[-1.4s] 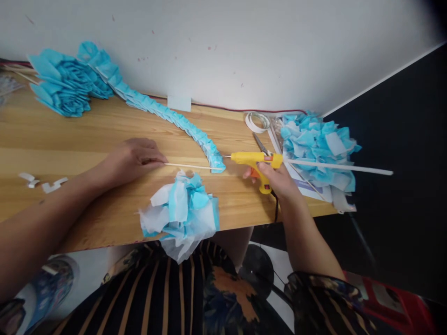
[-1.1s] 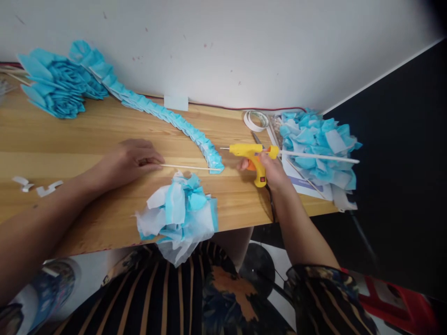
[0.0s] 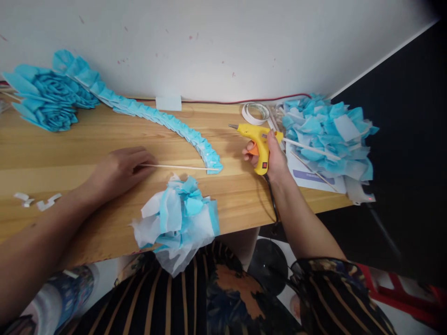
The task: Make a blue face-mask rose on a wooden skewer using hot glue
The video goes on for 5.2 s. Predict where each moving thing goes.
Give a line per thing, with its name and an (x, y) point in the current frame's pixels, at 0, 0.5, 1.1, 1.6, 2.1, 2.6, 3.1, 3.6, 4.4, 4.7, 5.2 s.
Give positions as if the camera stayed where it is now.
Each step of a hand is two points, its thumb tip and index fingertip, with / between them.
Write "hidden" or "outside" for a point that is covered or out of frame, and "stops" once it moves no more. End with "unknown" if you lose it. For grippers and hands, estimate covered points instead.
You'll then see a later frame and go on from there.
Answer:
yellow hot glue gun: (259, 139) (258, 139) (253, 144) (251, 147) (251, 147) (251, 148) (245, 153) (243, 152) (242, 153) (242, 154) (245, 154)
right hand: (273, 124)/(251, 138) (273, 124)/(250, 139) (270, 129)/(243, 149) (269, 134)/(246, 160) (268, 131)/(245, 161) (267, 131)/(245, 162) (248, 147)/(240, 163) (239, 153)/(239, 169) (233, 155)/(242, 172) (233, 156)/(243, 171) (237, 157)/(240, 170)

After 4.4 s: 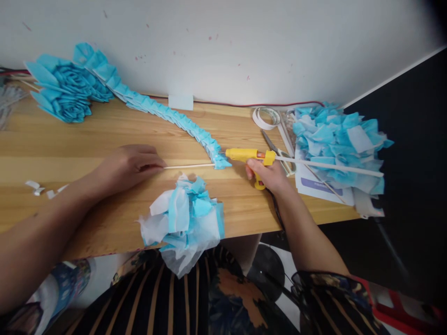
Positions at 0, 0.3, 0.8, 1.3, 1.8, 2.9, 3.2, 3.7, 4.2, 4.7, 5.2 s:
yellow hot glue gun: (252, 157) (253, 158) (256, 158) (258, 160) (256, 160) (261, 159) (261, 146) (253, 144) (249, 147) stops
right hand: (243, 159)/(250, 176) (243, 159)/(251, 175) (248, 161)/(249, 174) (250, 164)/(253, 178) (249, 165)/(256, 180) (253, 164)/(256, 175) (255, 142)/(250, 152) (252, 139)/(244, 151) (244, 144)/(247, 159) (240, 146)/(248, 161) (238, 150)/(248, 161)

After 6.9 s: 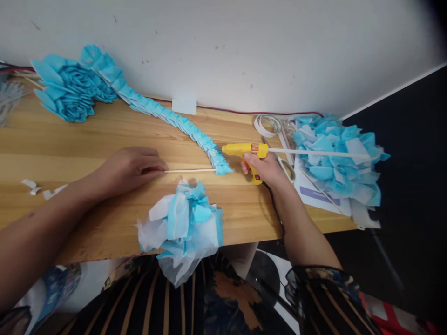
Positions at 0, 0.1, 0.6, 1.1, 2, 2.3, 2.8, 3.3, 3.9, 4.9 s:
yellow hot glue gun: (247, 152) (247, 152) (256, 147) (260, 145) (262, 145) (262, 147) (262, 148) (259, 151) (258, 151) (251, 145)
right hand: (239, 153)/(244, 168) (240, 151)/(245, 167) (256, 141)/(250, 155) (265, 134)/(253, 147) (268, 132)/(254, 146) (271, 136)/(255, 151) (269, 136)/(254, 151) (266, 142)/(254, 156) (263, 144)/(252, 158) (275, 120)/(240, 150)

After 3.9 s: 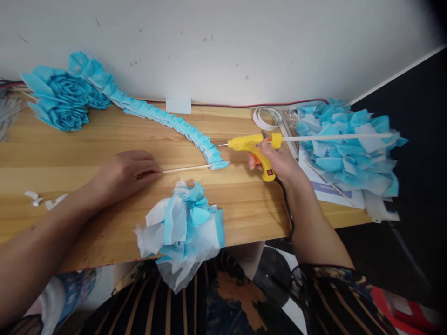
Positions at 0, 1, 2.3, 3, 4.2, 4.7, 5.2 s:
yellow hot glue gun: (256, 147) (247, 141) (256, 136) (243, 141) (243, 147) stops
right hand: (259, 139)/(251, 154) (269, 112)/(236, 147) (279, 114)/(249, 144) (246, 133)/(234, 146) (246, 137)/(235, 151) (251, 134)/(239, 153) (252, 135)/(238, 154)

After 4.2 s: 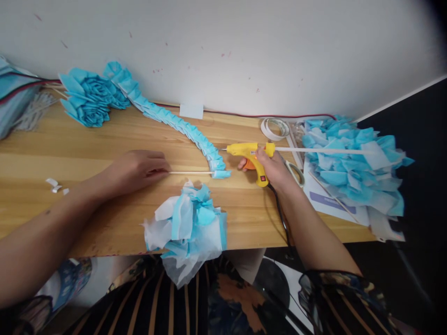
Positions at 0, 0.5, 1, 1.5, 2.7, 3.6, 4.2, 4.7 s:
yellow hot glue gun: (251, 154) (253, 154) (253, 154) (250, 156) (258, 136) (254, 141) (251, 144) (250, 147)
right hand: (255, 145)/(243, 157) (261, 142)/(246, 159) (261, 143)/(246, 160) (255, 148)/(245, 166) (273, 121)/(246, 146) (253, 136)/(245, 142) (258, 133)/(244, 148) (259, 133)/(244, 152)

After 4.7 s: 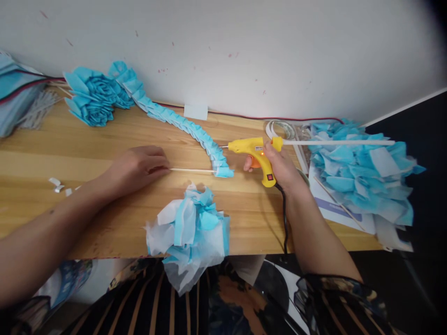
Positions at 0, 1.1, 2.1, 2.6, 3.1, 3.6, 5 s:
yellow hot glue gun: (256, 151) (252, 155) (261, 152) (250, 151) (247, 153) (246, 153) (255, 150)
right hand: (267, 137)/(249, 155) (248, 150)/(247, 167) (260, 146)/(255, 161) (251, 143)/(244, 158) (244, 146)/(245, 165) (242, 148)/(241, 164) (258, 139)/(248, 154)

